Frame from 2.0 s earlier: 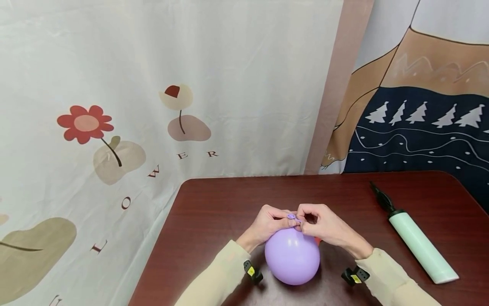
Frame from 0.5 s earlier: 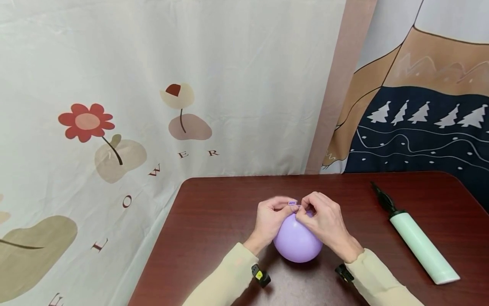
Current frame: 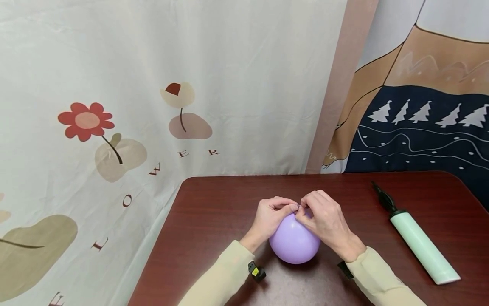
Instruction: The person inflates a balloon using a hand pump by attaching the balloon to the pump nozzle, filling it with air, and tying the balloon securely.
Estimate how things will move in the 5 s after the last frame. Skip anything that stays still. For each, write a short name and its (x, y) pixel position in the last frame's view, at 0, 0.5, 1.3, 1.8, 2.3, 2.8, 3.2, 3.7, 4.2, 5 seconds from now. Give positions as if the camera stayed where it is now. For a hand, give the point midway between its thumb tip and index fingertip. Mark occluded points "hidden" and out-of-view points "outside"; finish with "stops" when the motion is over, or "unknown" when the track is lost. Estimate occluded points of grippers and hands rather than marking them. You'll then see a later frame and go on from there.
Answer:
purple balloon: (294, 240) (289, 240) (286, 236) (295, 234) (296, 235) (294, 226) (296, 209) (298, 208) (287, 207) (234, 193)
left hand: (292, 206) (288, 207) (289, 218) (289, 216) (288, 209) (285, 204) (273, 195) (270, 192) (271, 202) (219, 186)
right hand: (297, 208) (296, 208) (294, 211) (295, 210) (294, 209) (291, 207) (292, 208) (298, 205) (296, 203) (311, 204)

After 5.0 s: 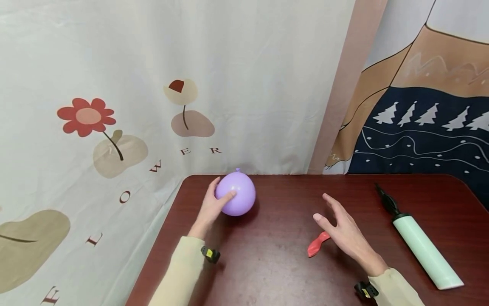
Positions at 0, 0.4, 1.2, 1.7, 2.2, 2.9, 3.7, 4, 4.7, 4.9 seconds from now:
purple balloon: (236, 194) (225, 195) (215, 195) stops
red balloon: (317, 244) (317, 244) (317, 244) (317, 244) (318, 243) (331, 229) (315, 219) (313, 216) (303, 215) (298, 217)
left hand: (220, 185) (209, 185) (230, 187) (282, 221) (283, 226) (284, 217) (290, 216) (289, 214) (291, 211) (284, 206)
right hand: (313, 205) (313, 207) (325, 212) (320, 233) (323, 240) (318, 216) (308, 214) (309, 217) (307, 222) (319, 219)

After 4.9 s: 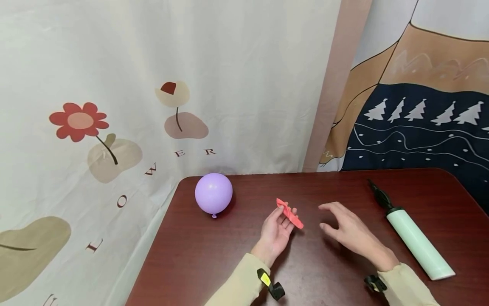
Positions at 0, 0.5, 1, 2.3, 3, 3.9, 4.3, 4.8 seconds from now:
red balloon: (290, 214) (274, 209) (272, 208) (263, 203) (263, 203) (264, 203) (266, 203) (269, 204)
mint green hand pump with black nozzle: (413, 235) (413, 235) (409, 232) (400, 229) (354, 240) (326, 245) (324, 244) (322, 243)
left hand: (279, 205) (261, 199) (253, 196) (256, 195) (255, 195) (256, 194) (259, 194) (266, 196)
right hand: (314, 216) (381, 211) (403, 219) (397, 231) (348, 243) (322, 253) (320, 252) (318, 251)

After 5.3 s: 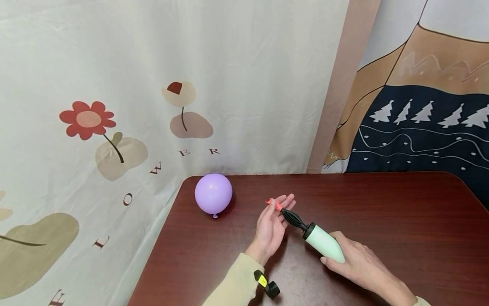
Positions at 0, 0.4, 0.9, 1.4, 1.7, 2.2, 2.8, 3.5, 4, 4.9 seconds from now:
red balloon: (276, 205) (273, 201) (271, 201) (271, 196) (267, 195) (266, 192) (245, 178) (257, 172) (246, 172) (253, 175)
mint green hand pump with black nozzle: (322, 242) (321, 241) (317, 242) (315, 239) (312, 239) (306, 241) (301, 248) (304, 240) (300, 247) (297, 238)
left hand: (275, 198) (276, 201) (276, 204) (271, 196) (270, 197) (270, 196) (257, 192) (263, 190) (253, 186) (262, 191)
right hand: (317, 251) (315, 249) (310, 249) (307, 245) (305, 245) (299, 245) (296, 253) (295, 243) (294, 251) (291, 241)

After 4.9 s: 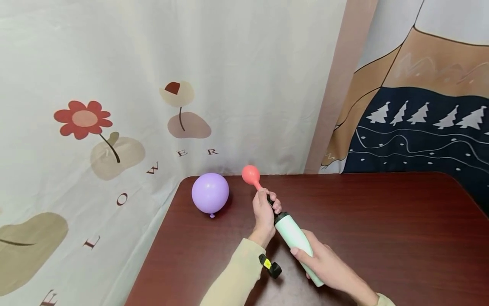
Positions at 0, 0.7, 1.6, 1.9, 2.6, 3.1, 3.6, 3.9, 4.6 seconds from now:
red balloon: (251, 175) (239, 167) (236, 170) (248, 175) (237, 170) (243, 177) (236, 178) (234, 174) (242, 178)
mint green hand pump with black nozzle: (294, 239) (299, 246) (302, 254) (296, 242) (300, 251) (296, 239) (298, 251) (302, 252) (295, 244)
left hand: (259, 191) (249, 185) (247, 187) (259, 194) (246, 187) (256, 195) (247, 194) (247, 191) (253, 195)
right hand: (288, 242) (292, 251) (299, 264) (289, 248) (297, 261) (288, 242) (295, 257) (298, 258) (290, 250)

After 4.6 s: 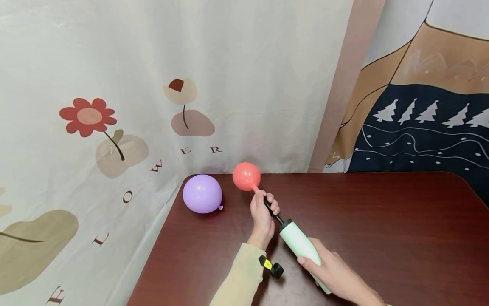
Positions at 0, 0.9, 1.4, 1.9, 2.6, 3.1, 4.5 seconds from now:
red balloon: (246, 177) (251, 180) (240, 172) (254, 178) (240, 171) (250, 181) (235, 168)
mint green hand pump with black nozzle: (300, 244) (301, 244) (309, 258) (300, 244) (305, 257) (298, 244) (310, 255)
left hand: (256, 193) (265, 200) (253, 190) (267, 201) (254, 192) (264, 200) (251, 188)
right hand: (294, 250) (294, 248) (307, 266) (293, 247) (303, 262) (293, 248) (308, 261)

